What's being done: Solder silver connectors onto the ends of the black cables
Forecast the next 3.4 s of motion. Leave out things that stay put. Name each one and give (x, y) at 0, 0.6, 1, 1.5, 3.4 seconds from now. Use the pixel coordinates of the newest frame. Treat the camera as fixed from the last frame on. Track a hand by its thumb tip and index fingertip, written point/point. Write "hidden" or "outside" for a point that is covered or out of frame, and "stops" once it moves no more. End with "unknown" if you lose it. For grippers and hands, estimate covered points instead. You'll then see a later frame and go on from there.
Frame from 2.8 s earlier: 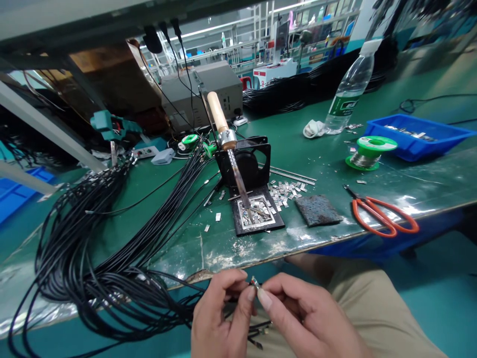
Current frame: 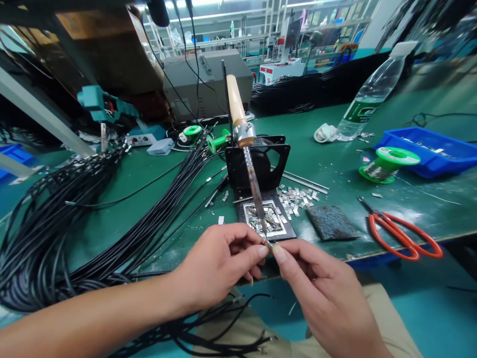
black cable: (240, 248) (239, 247) (238, 248) (244, 265) (244, 264)
small silver connector: (269, 245) (269, 244) (269, 245) (276, 266) hidden
dark grey scouring pad: (332, 223) (332, 223) (332, 223) (332, 223) (273, 264)
left hand: (271, 250)/(269, 256) (270, 249)/(268, 254) (272, 251)/(269, 255) (278, 272)/(274, 276) (260, 244)/(253, 282)
right hand: (273, 252)/(261, 253) (273, 248)/(262, 253) (272, 249)/(262, 256) (284, 273)/(273, 279) (287, 251)/(276, 247)

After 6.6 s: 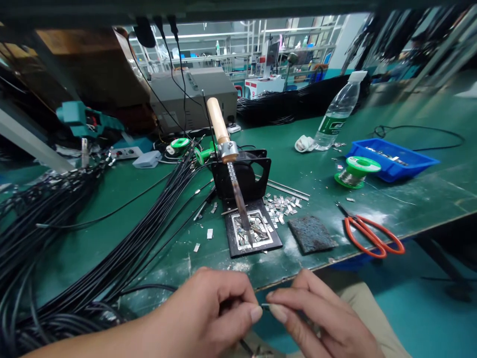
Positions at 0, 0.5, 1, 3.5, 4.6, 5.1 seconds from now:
black cable: (230, 306) (227, 294) (227, 291) (230, 295) (223, 339) (223, 341)
small silver connector: (265, 305) (265, 298) (264, 293) (261, 293) stops
short piece of solder wire: hidden (306, 306) (304, 302) (297, 302) hidden (292, 301)
left hand: (265, 310)/(250, 335) (264, 300)/(258, 325) (264, 295)/(257, 319) (276, 325)/(263, 313) (272, 300)/(251, 308) (269, 297)/(249, 305)

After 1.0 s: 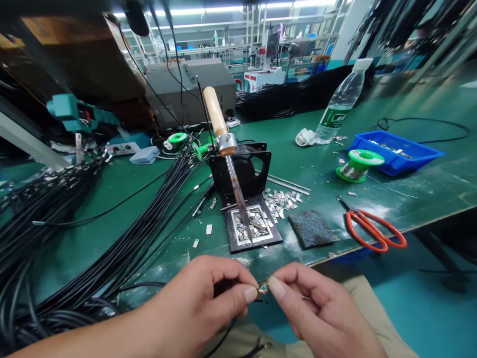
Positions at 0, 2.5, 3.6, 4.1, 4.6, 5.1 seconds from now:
black cable: (226, 286) (229, 291) (222, 334) (222, 337) (242, 319) (225, 316)
small silver connector: (263, 288) (260, 288) (258, 288) (257, 287) (275, 283) (257, 260)
short piece of solder wire: (304, 297) (296, 297) hidden (291, 296) (311, 293) (304, 272)
left hand: (263, 290)/(257, 314) (275, 321)/(262, 308) (271, 295)/(250, 303) (269, 292)/(248, 300) (278, 290)/(264, 297) (265, 261)/(254, 273)

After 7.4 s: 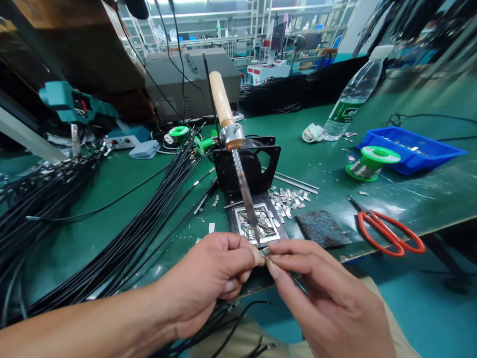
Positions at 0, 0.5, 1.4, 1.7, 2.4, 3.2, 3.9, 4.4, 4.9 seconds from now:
small silver connector: (264, 253) (264, 249) (264, 247) (264, 245) stops
right hand: (277, 266)/(273, 271) (275, 264)/(271, 268) (275, 261)/(271, 265) (274, 259)/(269, 264) (275, 255)/(270, 261) (277, 258)/(271, 263) (275, 256)/(270, 261) (276, 256)/(270, 262) (272, 254)/(267, 259)

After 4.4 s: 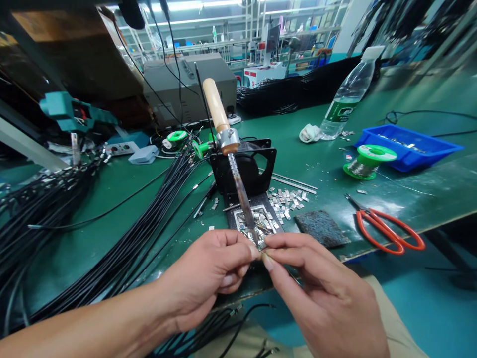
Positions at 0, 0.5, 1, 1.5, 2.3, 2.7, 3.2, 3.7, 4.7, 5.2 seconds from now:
black cable: (219, 311) (218, 312) (220, 314) (219, 315) (219, 315) (219, 315) (218, 314) (231, 342) (220, 317) (218, 309)
small silver connector: (262, 245) (261, 244) (262, 245) (262, 245) (263, 245) (263, 246) (263, 247) (277, 278) (262, 254) (261, 250)
short piece of solder wire: (292, 273) (293, 274) (295, 276) (296, 277) (297, 277) (297, 278) (298, 278) (312, 293) (292, 263) (286, 255)
left hand: (268, 259)/(248, 261) (272, 260)/(248, 262) (266, 262)/(247, 264) (263, 261)/(243, 265) (263, 256)/(244, 264) (270, 264)/(245, 265) (273, 261)/(249, 268) (299, 293)/(270, 296) (266, 259)/(245, 272) (263, 254)/(245, 265)
right hand: (274, 258)/(268, 264) (271, 256)/(265, 261) (274, 260)/(268, 265) (274, 261)/(269, 268) (275, 260)/(269, 265) (275, 261)/(270, 268) (277, 263)/(273, 271) (287, 280)/(288, 287) (267, 247)/(273, 260) (266, 240)/(269, 252)

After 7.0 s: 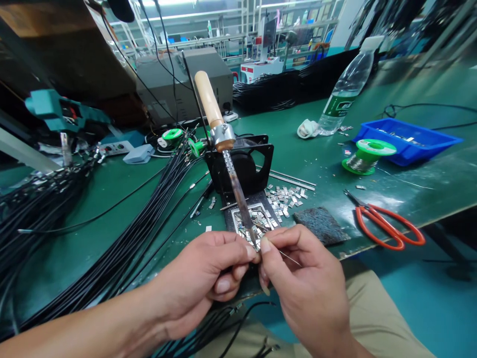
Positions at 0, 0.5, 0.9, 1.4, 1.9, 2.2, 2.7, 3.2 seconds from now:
black cable: (215, 314) (215, 314) (214, 315) (218, 314) (218, 323) (220, 332) (224, 330) (228, 328)
small silver connector: (258, 249) (258, 248) (259, 248) (260, 249) (262, 254) (267, 263) stops
short piece of solder wire: (285, 255) (285, 255) (285, 254) (285, 255) (295, 271) (302, 281) stops
left hand: (260, 256)/(242, 266) (260, 258)/(243, 266) (259, 255)/(243, 265) (262, 255)/(243, 266) (273, 266)/(248, 277) (286, 276)/(260, 284) (291, 285)/(266, 281) (286, 275)/(264, 283)
right hand: (262, 242)/(267, 254) (264, 241)/(267, 254) (263, 240)/(266, 252) (263, 240)/(266, 250) (270, 253)/(272, 264) (278, 264)/(280, 273) stops

